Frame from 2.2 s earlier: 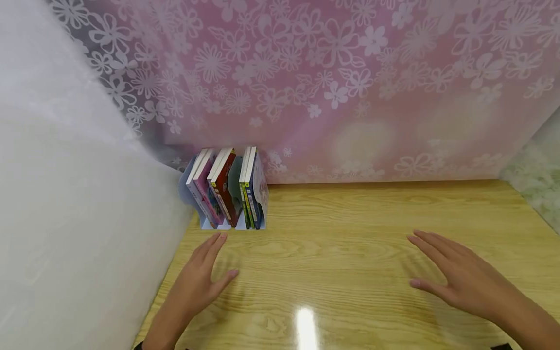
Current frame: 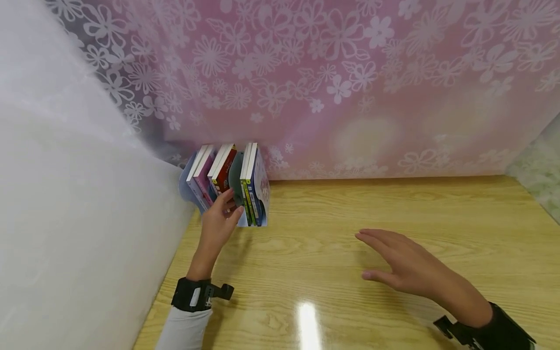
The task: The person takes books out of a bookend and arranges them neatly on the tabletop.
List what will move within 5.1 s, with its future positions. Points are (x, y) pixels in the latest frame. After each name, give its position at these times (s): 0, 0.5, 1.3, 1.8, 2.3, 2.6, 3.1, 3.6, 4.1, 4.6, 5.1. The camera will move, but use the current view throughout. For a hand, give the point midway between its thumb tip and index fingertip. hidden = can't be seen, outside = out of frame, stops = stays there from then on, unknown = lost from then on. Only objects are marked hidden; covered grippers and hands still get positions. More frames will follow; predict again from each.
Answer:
dark red Sherlock Holmes book: (246, 184) (246, 184) (245, 184) (244, 183) (239, 187) (234, 194) (230, 209) (230, 217) (228, 224) (230, 236) (238, 243)
left hand: (242, 197) (245, 193) (247, 191) (247, 193) (242, 200) (238, 206) (229, 217) (228, 221) (222, 231) (221, 243) (225, 251)
right hand: (363, 255) (352, 258) (339, 262) (331, 260) (320, 251) (315, 245) (303, 239) (300, 236) (292, 237) (283, 239) (275, 237)

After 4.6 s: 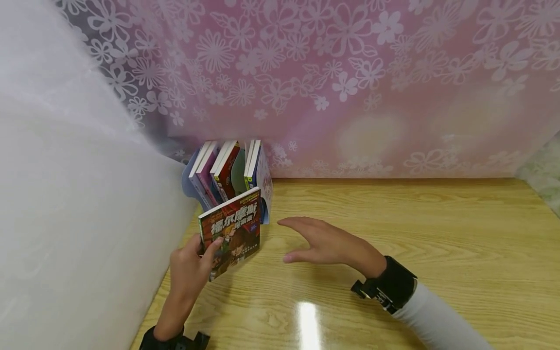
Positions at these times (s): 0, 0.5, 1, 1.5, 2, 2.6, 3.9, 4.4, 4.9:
dark red Sherlock Holmes book: (232, 233) (240, 241) (252, 251) (257, 252) (261, 247) (271, 238) (294, 216) (298, 212) (298, 211)
left hand: (223, 240) (226, 249) (236, 252) (244, 246) (246, 245) (241, 226) (245, 195) (249, 190) (252, 187)
right hand: (285, 238) (277, 235) (276, 239) (280, 240) (286, 236) (294, 228) (315, 207) (318, 203) (317, 201)

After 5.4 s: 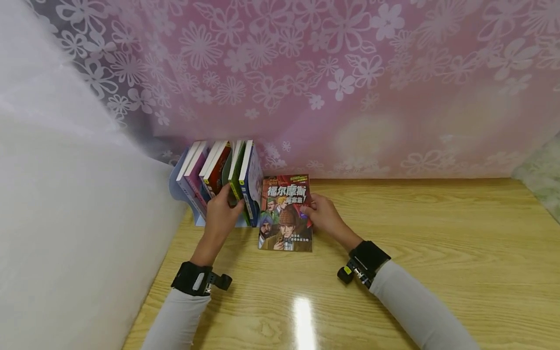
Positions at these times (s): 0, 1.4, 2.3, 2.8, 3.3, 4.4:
green and yellow book: (238, 181) (235, 182) (233, 185) (233, 190) (230, 197) (221, 213)
left hand: (243, 192) (247, 193) (244, 197) (242, 204) (240, 208) (225, 224)
right hand: (305, 204) (307, 209) (308, 212) (312, 210) (305, 212) (305, 216)

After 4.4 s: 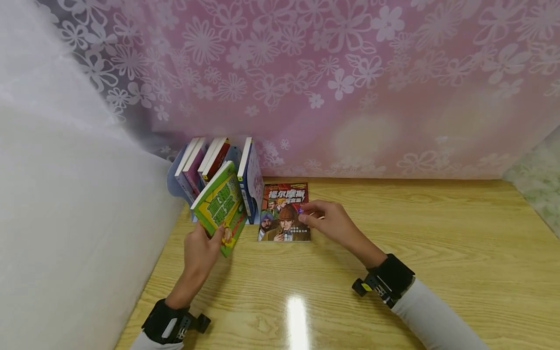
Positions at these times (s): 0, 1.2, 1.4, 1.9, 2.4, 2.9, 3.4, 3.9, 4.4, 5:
green and yellow book: (221, 209) (230, 223) (240, 224) (259, 233) (269, 236) (279, 228) (307, 207) (328, 194) (342, 197) (343, 204)
left hand: (224, 220) (230, 235) (239, 238) (257, 243) (266, 244) (271, 237) (262, 226) (245, 206) (243, 196) (249, 191)
right hand: (303, 213) (297, 217) (297, 218) (292, 226) (295, 229) (308, 225) (333, 207) (352, 193) (362, 193) (361, 200)

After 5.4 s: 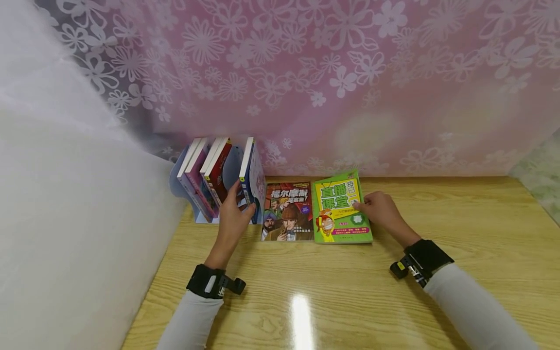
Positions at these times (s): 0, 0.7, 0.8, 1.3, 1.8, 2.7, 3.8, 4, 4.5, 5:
green and yellow book: (341, 208) (338, 209) (338, 209) (341, 211) (340, 212) (347, 223) stops
blue Diary of a Wimpy Kid book: (248, 180) (246, 179) (246, 179) (246, 180) (243, 182) (240, 189) (231, 215) (227, 224) (227, 247) (264, 267)
left hand: (251, 191) (251, 192) (252, 192) (252, 192) (252, 194) (247, 199) (229, 210) (227, 213) (227, 224) (253, 229)
right hand: (362, 209) (361, 213) (361, 213) (361, 214) (363, 214) (354, 209) (349, 216) (348, 218) (343, 223) (340, 227)

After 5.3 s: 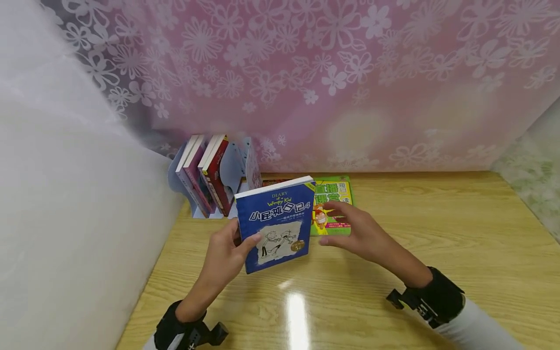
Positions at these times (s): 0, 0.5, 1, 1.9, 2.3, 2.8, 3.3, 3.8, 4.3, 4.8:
blue Diary of a Wimpy Kid book: (277, 225) (297, 230) (303, 230) (325, 209) (342, 203) (363, 198) (391, 196) (402, 198) (402, 199) (396, 200)
left hand: (263, 224) (280, 226) (287, 224) (270, 210) (241, 196) (215, 186) (212, 184) (210, 182) (216, 182) (223, 184)
right hand: (325, 222) (320, 226) (329, 227) (352, 204) (368, 197) (390, 193) (416, 190) (426, 192) (424, 191) (414, 189)

